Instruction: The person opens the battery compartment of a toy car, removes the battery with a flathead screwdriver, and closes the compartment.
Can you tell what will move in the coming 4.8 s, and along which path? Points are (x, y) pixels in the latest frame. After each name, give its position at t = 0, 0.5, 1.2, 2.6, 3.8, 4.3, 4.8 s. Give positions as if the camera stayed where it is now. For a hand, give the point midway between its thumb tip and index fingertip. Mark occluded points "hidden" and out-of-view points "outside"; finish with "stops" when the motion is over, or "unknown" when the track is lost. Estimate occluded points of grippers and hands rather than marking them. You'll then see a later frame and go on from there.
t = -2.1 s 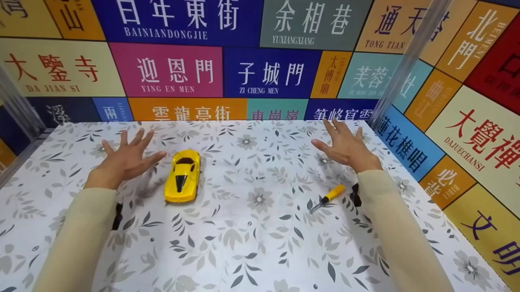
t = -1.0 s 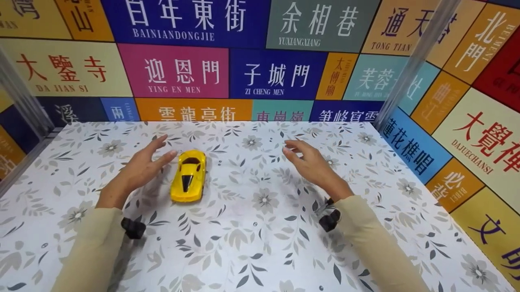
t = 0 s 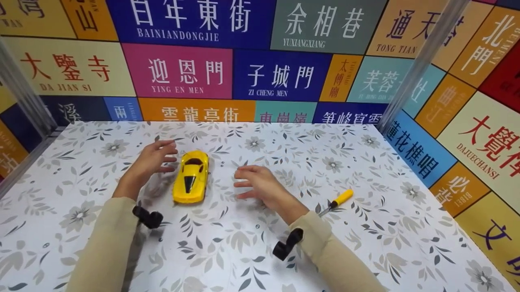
yellow toy car: (191, 177) (191, 177) (191, 177) (201, 182) (228, 174) (239, 171) (247, 171)
left hand: (180, 139) (187, 145) (192, 150) (191, 155) (205, 152) (214, 155) (221, 160)
right hand: (242, 167) (222, 177) (207, 185) (223, 187) (261, 178) (278, 166) (286, 162)

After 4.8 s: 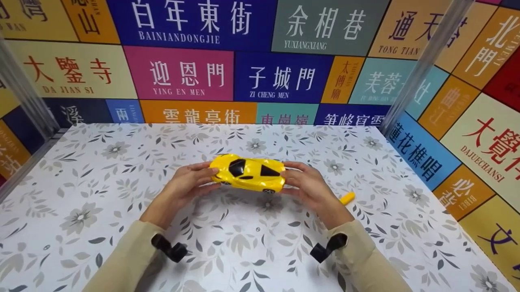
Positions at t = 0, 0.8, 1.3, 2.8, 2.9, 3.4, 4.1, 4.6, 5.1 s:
yellow toy car: (248, 174) (255, 178) (258, 183) (254, 184) (254, 184) (257, 179) (257, 174) (255, 176) (254, 178)
left hand: (222, 162) (228, 167) (232, 172) (228, 174) (228, 174) (232, 170) (232, 173) (227, 167) (228, 166)
right hand: (287, 165) (293, 163) (294, 167) (286, 179) (286, 179) (291, 175) (295, 166) (291, 175) (289, 171)

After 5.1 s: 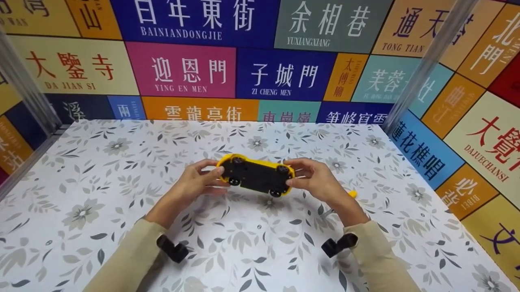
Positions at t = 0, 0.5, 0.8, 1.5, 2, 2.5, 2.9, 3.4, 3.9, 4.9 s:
yellow toy car: (256, 175) (255, 183) (256, 189) (260, 197) (258, 186) (260, 178) (257, 179) (256, 179) (256, 182) (258, 188)
black battery cover: (258, 177) (257, 183) (258, 189) (261, 197) (259, 186) (261, 178) (258, 179) (256, 179) (256, 182) (258, 188)
left hand: (229, 163) (231, 165) (232, 168) (236, 168) (238, 160) (247, 164) (249, 169) (246, 170) (248, 174) (248, 182)
right hand: (290, 169) (284, 173) (278, 178) (276, 188) (276, 180) (277, 175) (273, 176) (273, 174) (272, 175) (270, 181)

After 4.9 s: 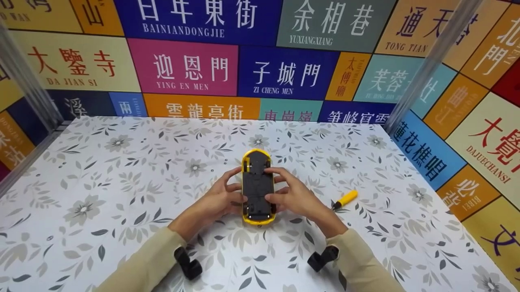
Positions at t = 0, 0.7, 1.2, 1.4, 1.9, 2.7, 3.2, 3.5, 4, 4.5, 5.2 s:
black battery cover: (258, 187) (259, 191) (259, 193) (259, 193) (260, 193) (259, 191) (259, 190) (260, 191) (278, 166) (289, 146) (305, 151)
right hand: (271, 180) (270, 184) (272, 186) (271, 186) (272, 187) (274, 182) (275, 181) (274, 178) (293, 156) (307, 136) (321, 144)

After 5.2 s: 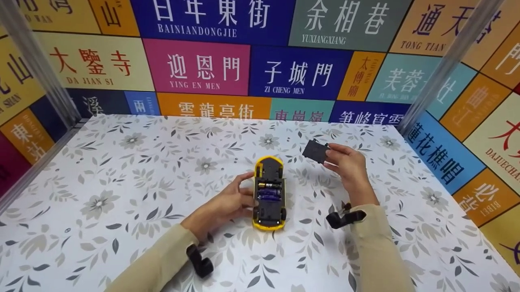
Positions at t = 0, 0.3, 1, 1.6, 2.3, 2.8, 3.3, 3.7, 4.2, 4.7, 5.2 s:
black battery cover: (316, 151) (312, 159) (311, 170) stops
yellow-handled screwdriver: (360, 202) (360, 202) (360, 202) (360, 202) (360, 202) (360, 202) (360, 202) (352, 201) (358, 200) (352, 175) (336, 164)
right hand: (332, 144) (328, 151) (324, 162) (328, 163) (362, 154) (369, 173) (369, 186) (365, 190) (362, 181) (363, 163) (350, 151)

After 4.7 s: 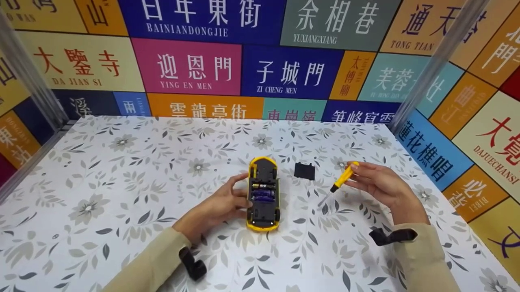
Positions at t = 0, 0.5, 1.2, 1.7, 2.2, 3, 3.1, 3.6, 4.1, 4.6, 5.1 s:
yellow-handled screwdriver: (340, 182) (324, 170) (303, 171) (299, 173) (299, 173) (297, 169) stops
right hand: (355, 162) (342, 150) (325, 152) (319, 156) (306, 161) (304, 156) (304, 155) (302, 156) stops

